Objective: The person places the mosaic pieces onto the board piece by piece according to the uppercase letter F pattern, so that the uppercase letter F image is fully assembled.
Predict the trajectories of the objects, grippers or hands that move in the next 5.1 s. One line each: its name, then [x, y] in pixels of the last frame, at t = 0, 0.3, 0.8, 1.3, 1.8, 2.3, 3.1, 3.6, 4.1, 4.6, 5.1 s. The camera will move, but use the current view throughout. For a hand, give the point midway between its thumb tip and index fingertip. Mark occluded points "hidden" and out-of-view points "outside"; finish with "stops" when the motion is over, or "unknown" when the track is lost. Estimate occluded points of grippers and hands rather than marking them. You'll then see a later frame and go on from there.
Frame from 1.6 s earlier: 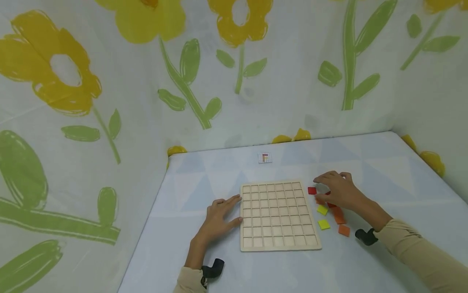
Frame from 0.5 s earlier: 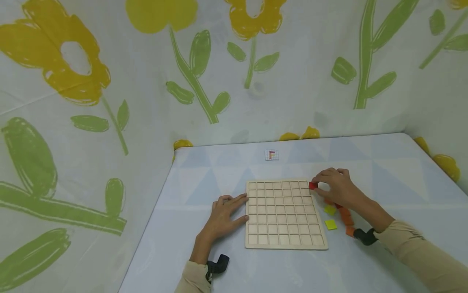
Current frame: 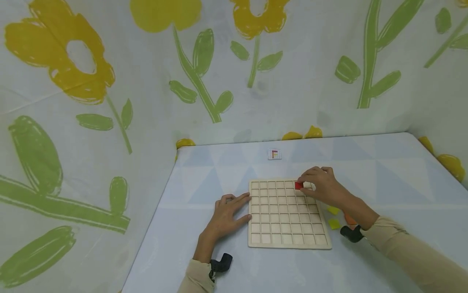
red square tile: [299, 186] [287, 187] [276, 190] [272, 191] stops
right hand: [299, 189] [287, 190] [276, 193] [271, 194] [271, 196] [279, 193] [310, 190] [330, 192] [342, 194] [343, 197] [338, 194]

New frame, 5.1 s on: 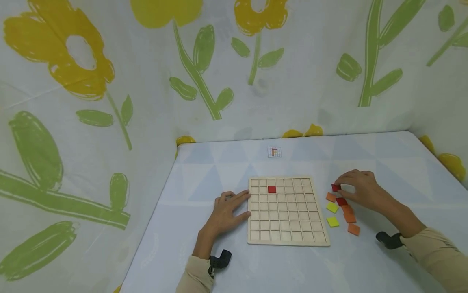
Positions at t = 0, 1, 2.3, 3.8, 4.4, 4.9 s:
red square tile: [336, 187] [306, 187] [284, 188] stops
right hand: [337, 192] [307, 191] [283, 191] [280, 192] [300, 188] [323, 191]

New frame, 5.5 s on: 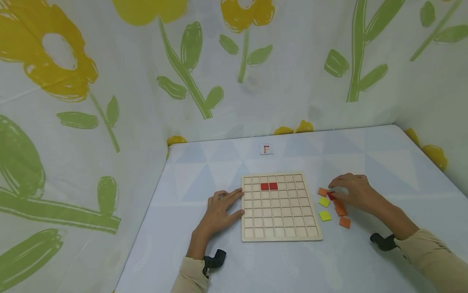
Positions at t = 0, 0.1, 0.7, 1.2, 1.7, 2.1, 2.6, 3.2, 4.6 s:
red square tile: [332, 196] [332, 196] [332, 195] [328, 190] [321, 187] [316, 185] [307, 183] [298, 182] [284, 184]
right hand: [331, 194] [331, 195] [333, 199] [331, 194] [322, 191] [317, 190] [309, 187] [299, 186] [284, 187]

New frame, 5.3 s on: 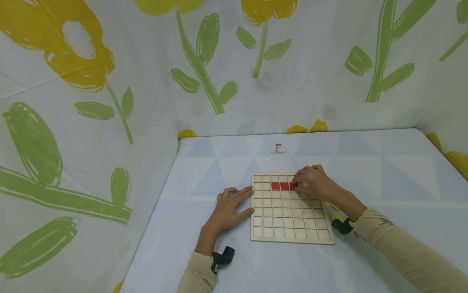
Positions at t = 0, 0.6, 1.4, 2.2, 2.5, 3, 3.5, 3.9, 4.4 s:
right hand: [293, 189] [293, 189] [297, 187] [332, 192] [340, 198] [349, 203] [343, 199] [336, 198] [336, 198]

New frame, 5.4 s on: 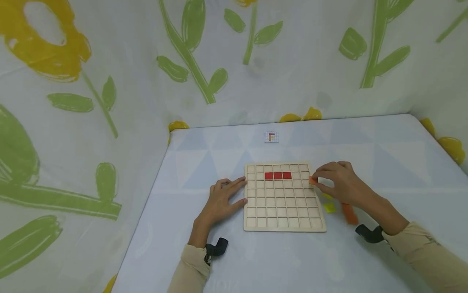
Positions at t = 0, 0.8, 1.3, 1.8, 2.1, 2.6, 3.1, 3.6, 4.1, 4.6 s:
orange square tile: [313, 180] [296, 179] [288, 178] [280, 181] [274, 183] [269, 184] stops
right hand: [314, 185] [297, 183] [289, 182] [280, 185] [274, 187] [269, 187] [271, 187] [294, 185] [324, 190] [344, 201]

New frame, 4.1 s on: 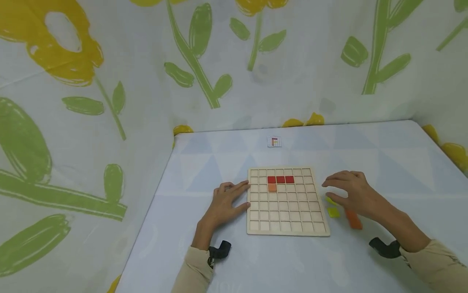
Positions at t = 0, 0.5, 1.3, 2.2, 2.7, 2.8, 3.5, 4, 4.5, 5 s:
orange square tile: [348, 204] [348, 204] [348, 203] [341, 194] [334, 193] [332, 192] [320, 192] [311, 190] [303, 190] [295, 189]
right hand: [326, 194] [346, 205] [351, 208] [344, 201] [334, 199] [331, 199] [321, 195] [311, 194] [304, 194] [295, 194]

